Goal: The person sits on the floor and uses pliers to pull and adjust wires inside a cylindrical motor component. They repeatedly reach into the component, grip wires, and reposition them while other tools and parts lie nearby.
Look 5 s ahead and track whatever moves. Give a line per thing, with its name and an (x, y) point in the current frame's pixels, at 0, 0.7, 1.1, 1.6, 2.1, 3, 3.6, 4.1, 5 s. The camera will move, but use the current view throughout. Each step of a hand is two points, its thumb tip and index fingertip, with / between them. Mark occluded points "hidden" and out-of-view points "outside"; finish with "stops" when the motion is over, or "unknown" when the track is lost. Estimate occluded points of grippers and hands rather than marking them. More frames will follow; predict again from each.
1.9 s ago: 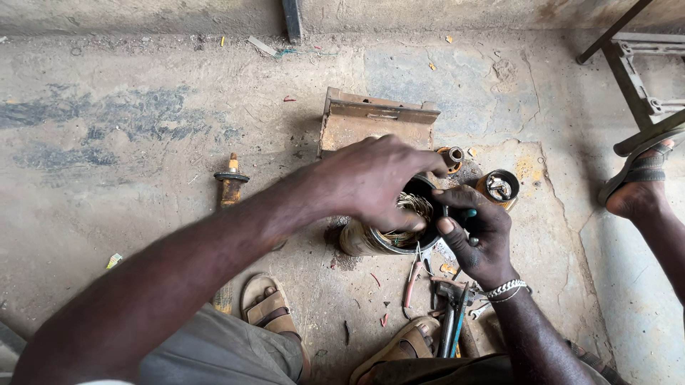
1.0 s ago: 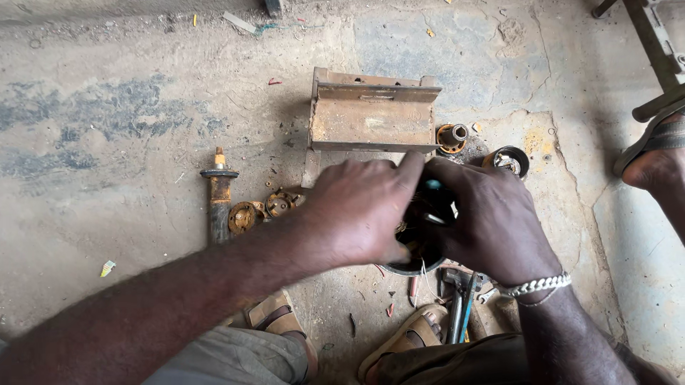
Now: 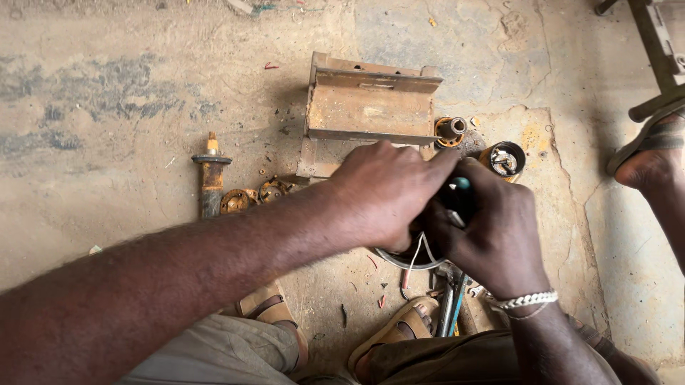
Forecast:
teal-handled cutting pliers: (457, 199) (520, 204) (466, 257) (421, 241) (446, 227) (535, 222) (498, 223) (531, 240) (577, 202)
left hand: (398, 234)/(434, 156) (423, 232)/(430, 245) (410, 216)/(400, 219) (384, 225)/(387, 208) (399, 258)/(396, 234) (363, 259)/(354, 251) (352, 240)/(341, 235) (387, 244)/(395, 191) (384, 199)/(406, 164)
right hand: (426, 209)/(446, 186) (472, 209)/(481, 193) (431, 258)/(430, 221) (442, 255)/(404, 217) (420, 247)/(424, 199) (470, 211)/(488, 209) (455, 223)/(463, 213) (475, 237)/(484, 232) (600, 170)/(620, 172)

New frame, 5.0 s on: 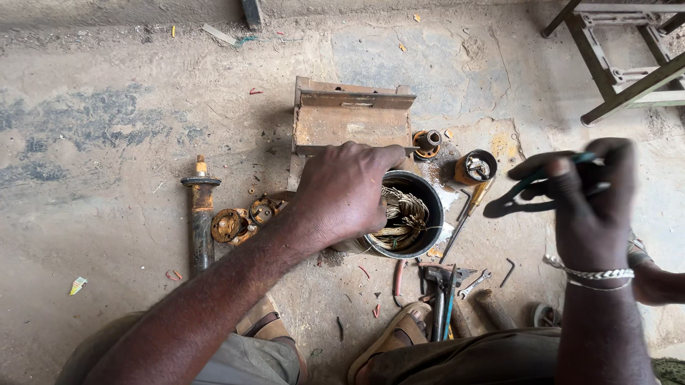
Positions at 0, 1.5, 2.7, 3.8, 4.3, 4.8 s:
teal-handled cutting pliers: (541, 188) (429, 212) (418, 211) hidden (484, 245) (543, 196)
left hand: (375, 200)/(392, 167) (427, 220)/(426, 181) (425, 223)/(430, 171) unknown
right hand: (555, 159)/(572, 160) (452, 259)/(512, 215) (434, 259)/(478, 226) (356, 232)/(363, 192) (424, 247)/(417, 222) (505, 201)/(507, 191)

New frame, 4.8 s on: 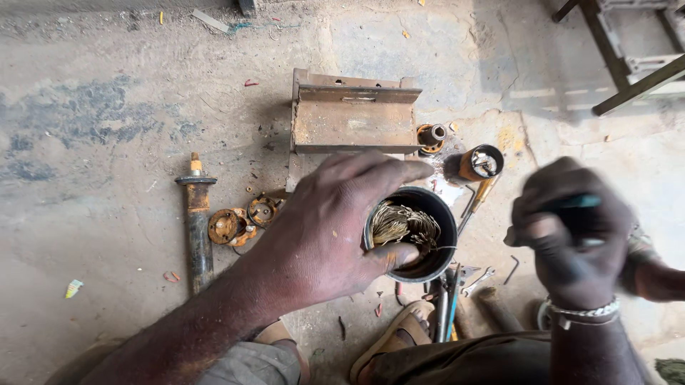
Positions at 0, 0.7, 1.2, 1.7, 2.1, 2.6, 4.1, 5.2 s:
teal-handled cutting pliers: (578, 218) (471, 236) (466, 230) (463, 231) (468, 229) (466, 226) (459, 223) (497, 262)
left hand: (416, 259)/(425, 173) (382, 248)/(409, 188) (385, 240)/(420, 181) (374, 237)/(427, 174) (387, 232)/(413, 177) (376, 222)/(396, 190) (370, 223)/(403, 157) (358, 261)/(358, 236)
right hand: (533, 222)/(535, 209) (434, 248)/(430, 229) (432, 240)/(429, 223) (429, 239)/(425, 220) (434, 237)/(430, 220) (431, 234)/(426, 216) (430, 227)/(421, 210) (503, 284)/(542, 202)

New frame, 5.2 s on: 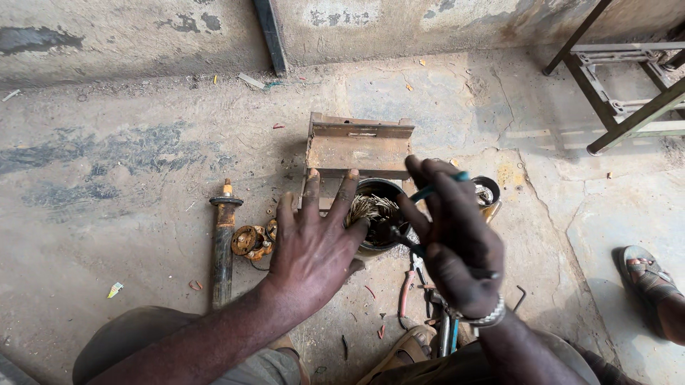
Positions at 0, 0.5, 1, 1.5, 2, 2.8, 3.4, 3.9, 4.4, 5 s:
teal-handled cutting pliers: (423, 219) (410, 222) (418, 215) (500, 208) (455, 175) (457, 189) (453, 188) (440, 190) (480, 211) (384, 187)
left hand: (345, 253)/(346, 232) (343, 246)/(344, 235) (344, 243)/(342, 237) (368, 261)/(355, 223) (382, 225)/(433, 189) (412, 230)/(405, 229) (423, 237)/(425, 236) (404, 238)/(408, 219) (399, 217)/(415, 198) (289, 252)/(285, 217)
right hand: (433, 241)/(444, 170) (407, 232)/(402, 179) (427, 215)/(446, 201) (584, 208)/(567, 200) (453, 190)/(437, 170) (450, 204)/(438, 185) (433, 215)/(437, 186) (432, 214)/(425, 185) (480, 266)/(503, 256) (391, 223)/(400, 192)

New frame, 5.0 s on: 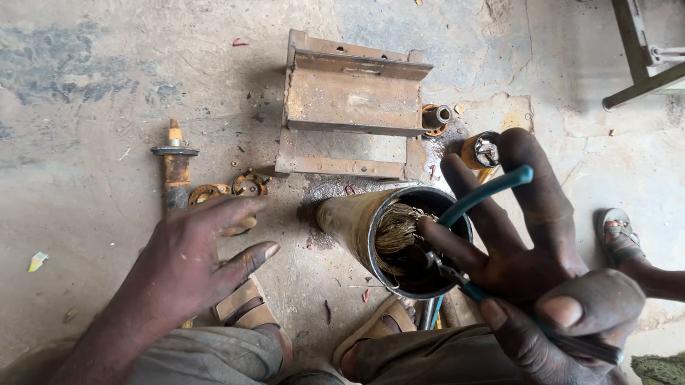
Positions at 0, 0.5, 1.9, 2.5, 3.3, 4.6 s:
teal-handled cutting pliers: (482, 251) (470, 248) (488, 214) (483, 225) (491, 240) (491, 251)
left hand: (273, 254)/(264, 203) (269, 268)/(261, 219) (393, 252)/(398, 244) (371, 260)/(383, 249) (369, 284)/(368, 270) (428, 218)/(414, 210)
right hand: (478, 305)/(559, 314) (474, 288)/(503, 249) (454, 211)/(457, 196) (458, 227)/(460, 211) (447, 266)/(458, 234) (459, 268)/(465, 256)

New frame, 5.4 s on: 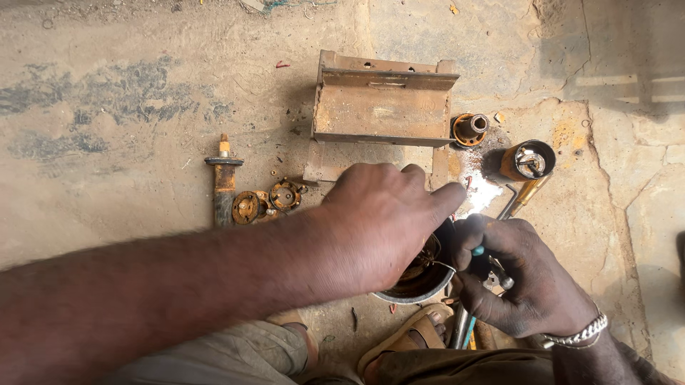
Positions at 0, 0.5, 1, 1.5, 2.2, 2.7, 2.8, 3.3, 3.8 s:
teal-handled cutting pliers: (489, 264) (494, 275) (504, 283) (499, 281) (496, 278) (496, 275) (496, 277) (489, 271) (515, 244)
left hand: (396, 251)/(427, 194) (413, 265)/(442, 216) (421, 293)/(438, 229) (417, 273)/(460, 211) (412, 262)/(457, 213) (422, 264)/(459, 216) (406, 265)/(446, 221) (400, 263)/(434, 210) (390, 258)/(422, 179)
right hand: (466, 281)/(467, 267) (461, 299)/(468, 282) (473, 303)/(480, 287) (465, 298)/(472, 285) (462, 296)/(470, 285) (459, 293)/(471, 280) (462, 295)/(474, 281) (464, 297)/(469, 277) (486, 254)/(475, 225)

